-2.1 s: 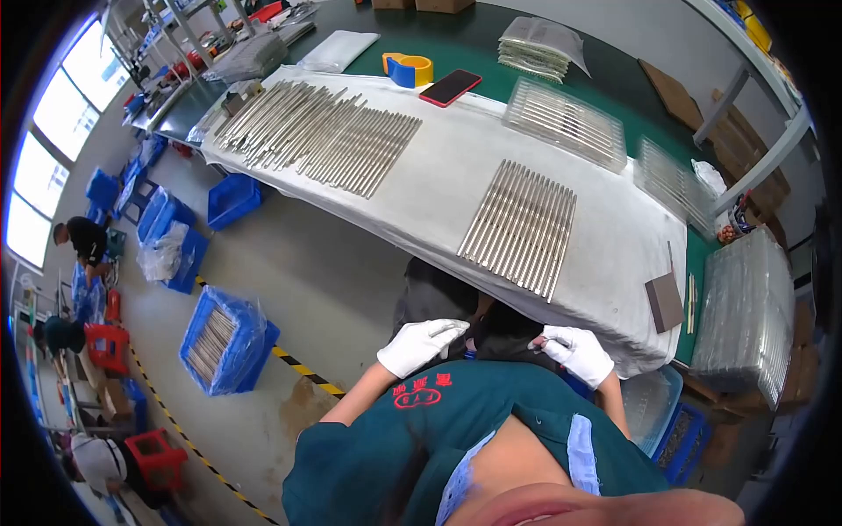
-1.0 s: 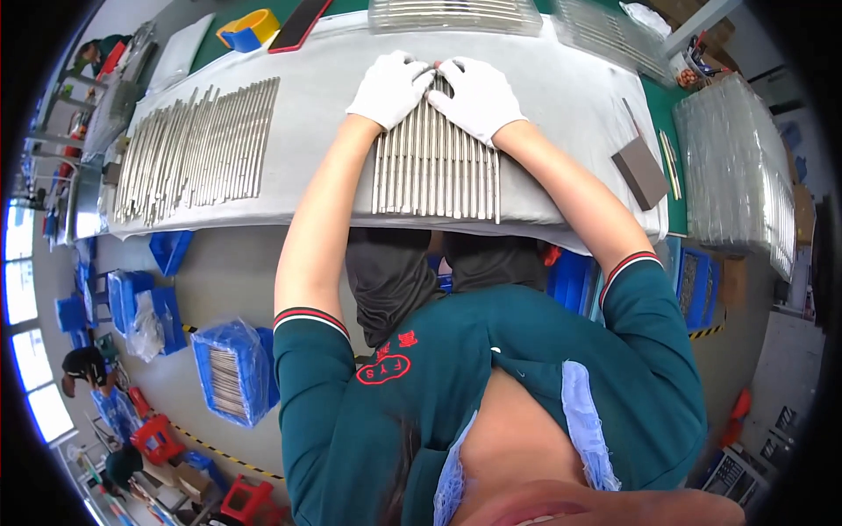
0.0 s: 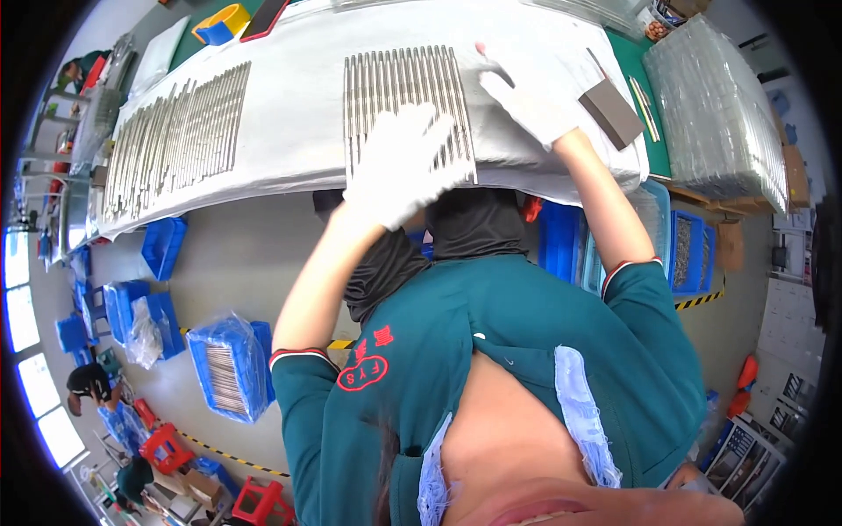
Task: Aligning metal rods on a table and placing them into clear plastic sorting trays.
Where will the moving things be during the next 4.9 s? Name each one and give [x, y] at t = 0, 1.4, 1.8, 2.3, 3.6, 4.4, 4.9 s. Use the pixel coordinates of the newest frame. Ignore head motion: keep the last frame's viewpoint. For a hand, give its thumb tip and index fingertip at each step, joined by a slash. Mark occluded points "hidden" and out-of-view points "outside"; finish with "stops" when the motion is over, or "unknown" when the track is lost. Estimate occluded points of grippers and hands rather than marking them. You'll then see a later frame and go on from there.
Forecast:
left hand: [457, 169]/[441, 123] [423, 220]/[426, 225] [466, 174]/[469, 181] [469, 176]/[467, 179] [461, 177]/[461, 189] [465, 178]/[464, 191] [449, 172]/[457, 184]
right hand: [490, 77]/[487, 44] [481, 135]/[471, 115] [482, 137]/[467, 117] [484, 141]/[472, 119] [482, 142]/[466, 121] stops

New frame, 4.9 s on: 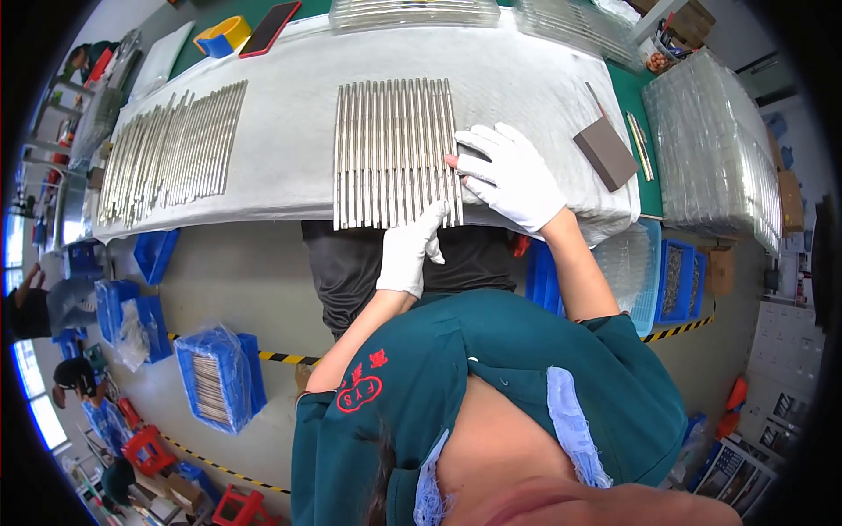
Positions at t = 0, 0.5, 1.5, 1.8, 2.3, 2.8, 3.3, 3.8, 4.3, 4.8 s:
left hand: [438, 208]/[445, 220] [444, 214]/[445, 223] [435, 216]/[431, 240] [429, 207]/[429, 224] [429, 215]/[430, 235] [415, 204]/[419, 226] [408, 202]/[416, 217] [411, 208]/[411, 222] [402, 211]/[404, 224] [395, 206]/[397, 221]
right hand: [472, 180]/[454, 159] [471, 179]/[455, 158] [406, 143]/[393, 102] [403, 145]/[395, 106] [404, 145]/[391, 103] [403, 149]/[391, 103] [404, 148]/[390, 102] [403, 148]/[390, 104] stops

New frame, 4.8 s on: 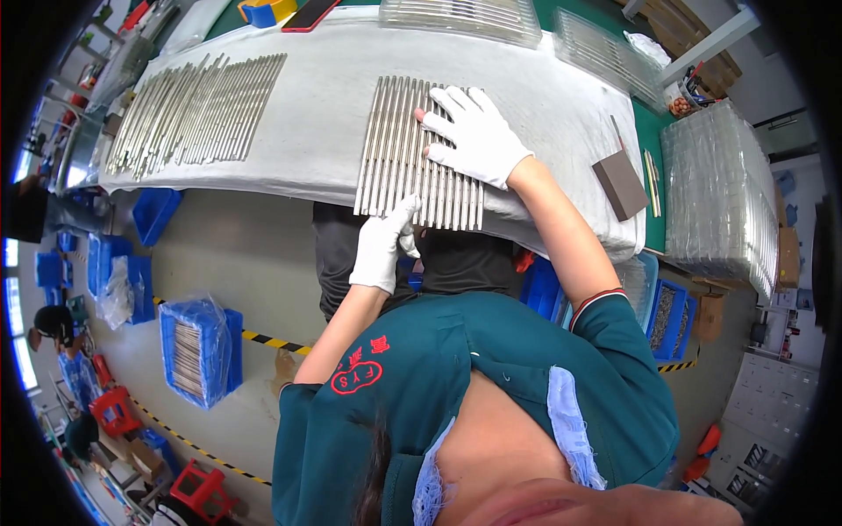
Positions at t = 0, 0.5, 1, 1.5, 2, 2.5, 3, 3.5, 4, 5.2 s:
left hand: [413, 202]/[413, 218] [411, 206]/[413, 218] [406, 203]/[408, 216] [401, 201]/[404, 209] [399, 200]/[402, 206] [394, 210]/[398, 222] [391, 204]/[393, 215] [376, 196]/[377, 209] [381, 199]/[382, 211] [358, 197]/[368, 207]
right hand: [432, 147]/[422, 109] [433, 148]/[420, 110] [433, 149]/[417, 117] [433, 148]/[418, 116] [376, 139]/[359, 105] [372, 144]/[357, 113] [371, 147]/[360, 114] [371, 148]/[361, 116] [370, 148]/[368, 119] [374, 140]/[376, 115]

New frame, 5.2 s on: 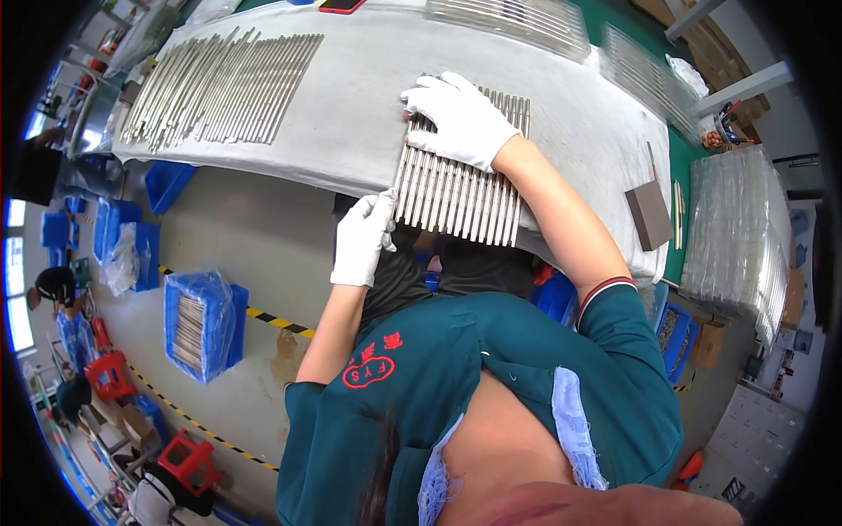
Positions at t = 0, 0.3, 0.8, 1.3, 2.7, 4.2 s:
left hand: [387, 193]/[395, 204] [389, 195]/[397, 208] [383, 207]/[397, 223] [492, 268]/[502, 261] [377, 120]/[381, 118] [341, 88]/[338, 83]
right hand: [410, 136]/[414, 110] [414, 135]/[416, 114] [476, 55]/[471, 40] [518, 45]/[487, 51] [515, 50]/[478, 51] [440, 169]/[416, 126]

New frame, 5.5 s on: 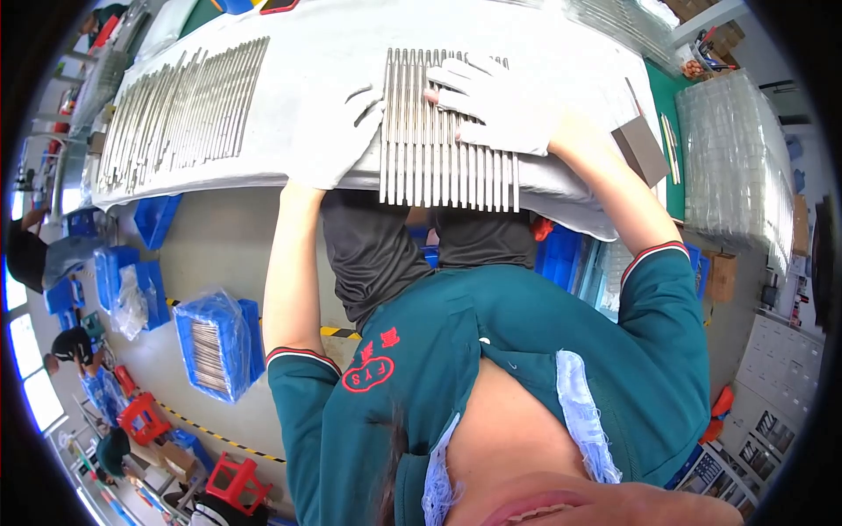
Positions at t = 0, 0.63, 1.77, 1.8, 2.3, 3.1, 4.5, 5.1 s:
row of aligned metal rods: [449, 128] [445, 129] [447, 129] [448, 130] [429, 129] [436, 130] [451, 124] [453, 125]
left hand: [376, 116]/[374, 98] [336, 98]/[333, 78] [356, 96]/[349, 77] [355, 96]/[349, 77] [322, 100]/[315, 80] [323, 100]/[314, 82] [378, 108]/[365, 91] [320, 205]/[311, 190]
right hand: [457, 127]/[431, 83] [404, 133]/[371, 90] [427, 128]/[396, 86] [429, 129]/[398, 89] [389, 136]/[360, 101] [403, 137]/[373, 100] [486, 216]/[481, 156] [501, 252]/[489, 230]

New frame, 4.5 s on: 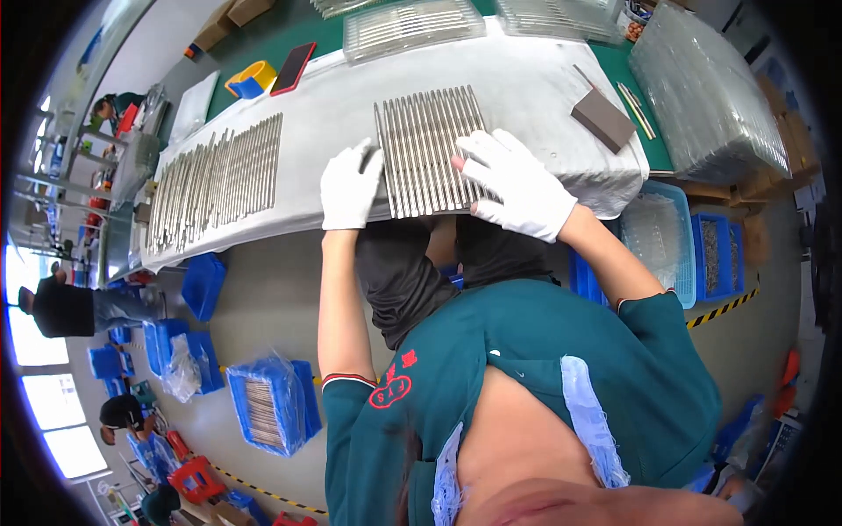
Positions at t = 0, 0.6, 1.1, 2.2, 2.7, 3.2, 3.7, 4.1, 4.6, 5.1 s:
left hand: [378, 154]/[366, 144] [347, 242]/[338, 231] [367, 254]/[350, 250] [390, 238]/[355, 228] [391, 238]/[357, 228] [389, 236]/[358, 228] [383, 245]/[364, 235] [397, 255]/[370, 243] [411, 255]/[377, 237] [409, 252]/[389, 235]
right hand: [478, 214]/[458, 164] [498, 241]/[485, 226] [494, 231]/[518, 246] [505, 209]/[508, 223] [503, 216]/[511, 223] [478, 190]/[485, 198] [480, 185]/[487, 183] [465, 196]/[471, 186] [481, 233]/[479, 212] [468, 266]/[458, 261]

